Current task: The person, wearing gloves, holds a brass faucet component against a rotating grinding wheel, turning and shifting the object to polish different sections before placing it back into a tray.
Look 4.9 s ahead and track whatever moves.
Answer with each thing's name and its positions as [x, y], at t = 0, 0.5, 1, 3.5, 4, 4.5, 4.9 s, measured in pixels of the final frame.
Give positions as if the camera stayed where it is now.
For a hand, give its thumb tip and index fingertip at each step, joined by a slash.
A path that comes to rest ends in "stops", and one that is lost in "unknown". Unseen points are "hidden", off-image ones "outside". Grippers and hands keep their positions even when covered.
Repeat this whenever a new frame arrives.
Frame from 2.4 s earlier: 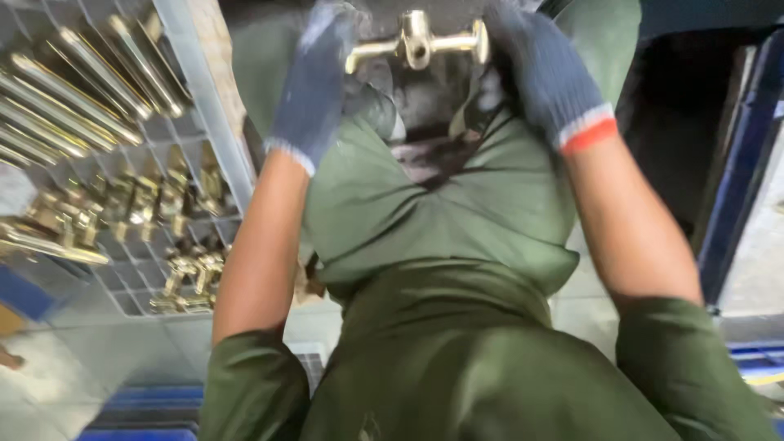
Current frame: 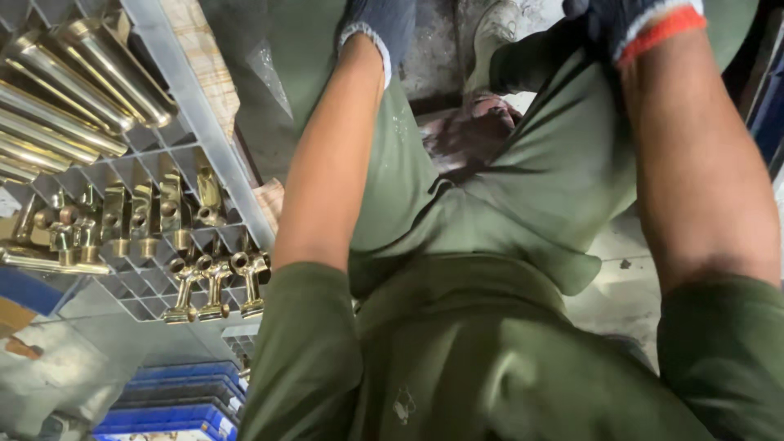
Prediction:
brass cross-shaped faucet body: hidden outside hidden outside outside outside [463, 80]

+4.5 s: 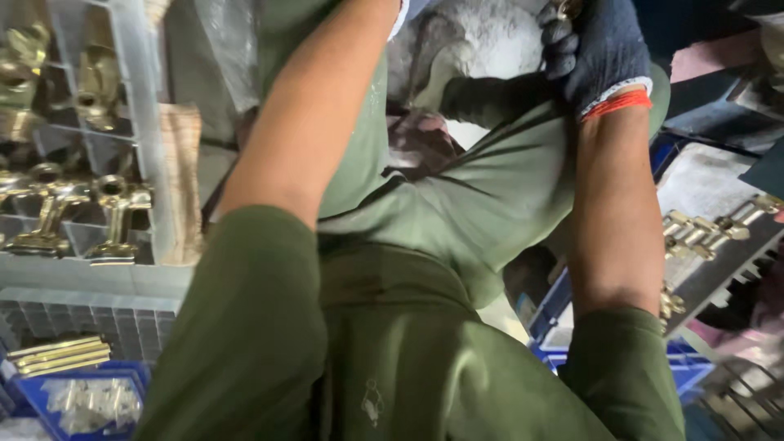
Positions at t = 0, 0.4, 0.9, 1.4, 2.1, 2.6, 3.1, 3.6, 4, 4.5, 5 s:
brass cross-shaped faucet body: [566, 7] [500, 125] [512, 235] [526, 223] [538, 205] outside [529, 29] [520, 188] [508, 152] outside outside
right hand: outside/[563, 9] [536, 206]/[517, 177] [465, 255]/[494, 212] [493, 262]/[525, 206] [598, 253]/[588, 195] outside/[592, 13] [581, 53]/[580, 39] [555, 167]/[539, 107] [552, 138]/[524, 96] outside [485, 27]/[505, 19]

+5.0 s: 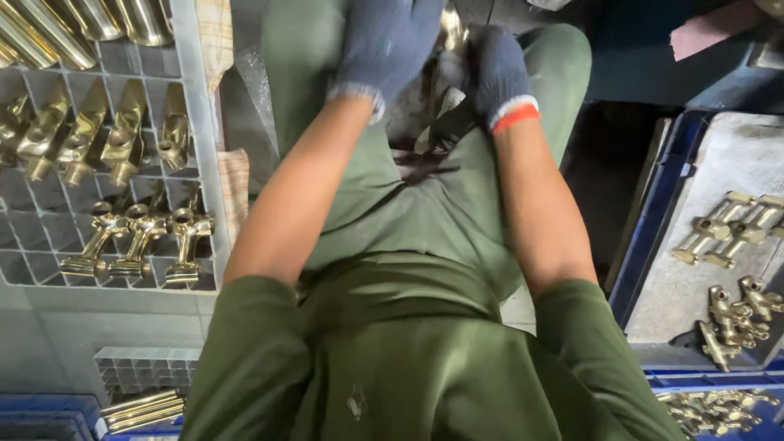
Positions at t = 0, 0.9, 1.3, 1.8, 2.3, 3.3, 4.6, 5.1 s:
brass cross-shaped faucet body: [451, 29] [454, 185] [457, 186] [456, 191] [444, 193] [415, 23] [494, 11] [465, 152]
left hand: [435, 11]/outside [385, 171]/[379, 109] [400, 173]/[386, 125] [376, 166]/[362, 95] [373, 180]/[371, 144] [325, 18]/[317, 22] [445, 6]/[438, 11] [371, 142]/[381, 98]
right hand: [446, 63]/[463, 53] [526, 202]/[505, 164] [559, 226]/[524, 199] [555, 230]/[534, 189] [512, 234]/[566, 184] [488, 30]/[490, 28] [543, 21]/[538, 27] [519, 175]/[570, 128]

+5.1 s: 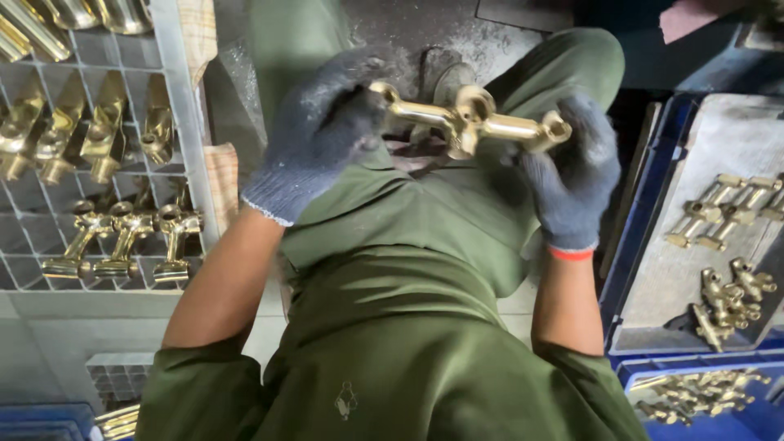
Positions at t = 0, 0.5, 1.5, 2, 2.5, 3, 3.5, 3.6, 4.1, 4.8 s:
brass cross-shaped faucet body: [468, 121] [477, 72] outside [492, 57] [490, 118] [506, 132] outside outside [459, 31] [493, 11]
left hand: [372, 113]/[382, 68] [353, 0]/outside unknown
right hand: [523, 145]/[574, 93] [488, 8]/[484, 10] [535, 13]/outside [508, 91]/[541, 48] [479, 136]/[505, 79] [527, 178]/[579, 81] [488, 5]/outside [480, 5]/[479, 12] [502, 56]/[511, 17] [537, 40]/[529, 22]

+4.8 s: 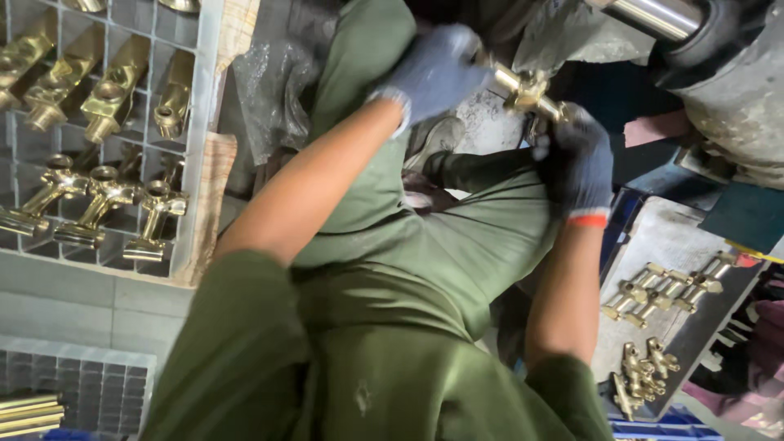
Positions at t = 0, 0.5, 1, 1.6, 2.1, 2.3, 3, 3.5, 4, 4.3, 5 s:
brass cross-shaped faucet body: [528, 91] [501, 190] [495, 147] [477, 51] [522, 77] [525, 65] [540, 184] [524, 203] [512, 139] [518, 79] [485, 113]
left hand: [483, 80]/[472, 76] [442, 199]/[444, 140] [431, 128]/[435, 84] [426, 42]/[423, 27] [466, 79]/[468, 31] [479, 53]/[474, 9] [476, 197]/[489, 144] [490, 218]/[484, 168] [507, 150]/[491, 118] [488, 79]/[494, 61] [471, 62]/[472, 65]
right hand: [559, 124]/[553, 107] [545, 228]/[578, 186] [550, 178]/[580, 139] [523, 72]/[517, 75] [556, 101]/[570, 70] [559, 88]/[562, 61] [570, 208]/[584, 166] [549, 223]/[555, 181] [488, 146]/[545, 107] [502, 91]/[536, 45] [491, 129]/[489, 99]

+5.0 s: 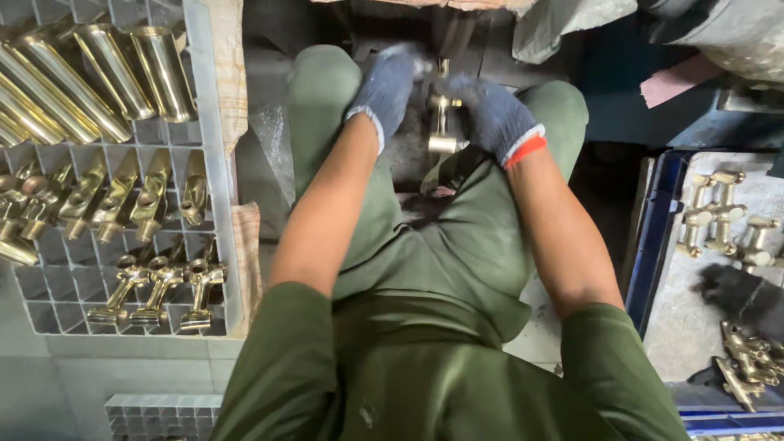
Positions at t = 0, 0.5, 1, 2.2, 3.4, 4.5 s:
brass cross-shaped faucet body: [441, 104] [454, 274] [465, 92] [465, 171] [437, 101] [458, 229]
left hand: [416, 59]/[421, 61] [464, 300]/[481, 250] [427, 100]/[432, 76] [482, 187]/[457, 147] [414, 72]/[421, 70] [454, 254]/[469, 203]
right hand: [445, 119]/[435, 90] [456, 258]/[462, 188] [447, 112]/[475, 51] [464, 177]/[459, 150] [429, 109]/[425, 102] [437, 256]/[448, 174]

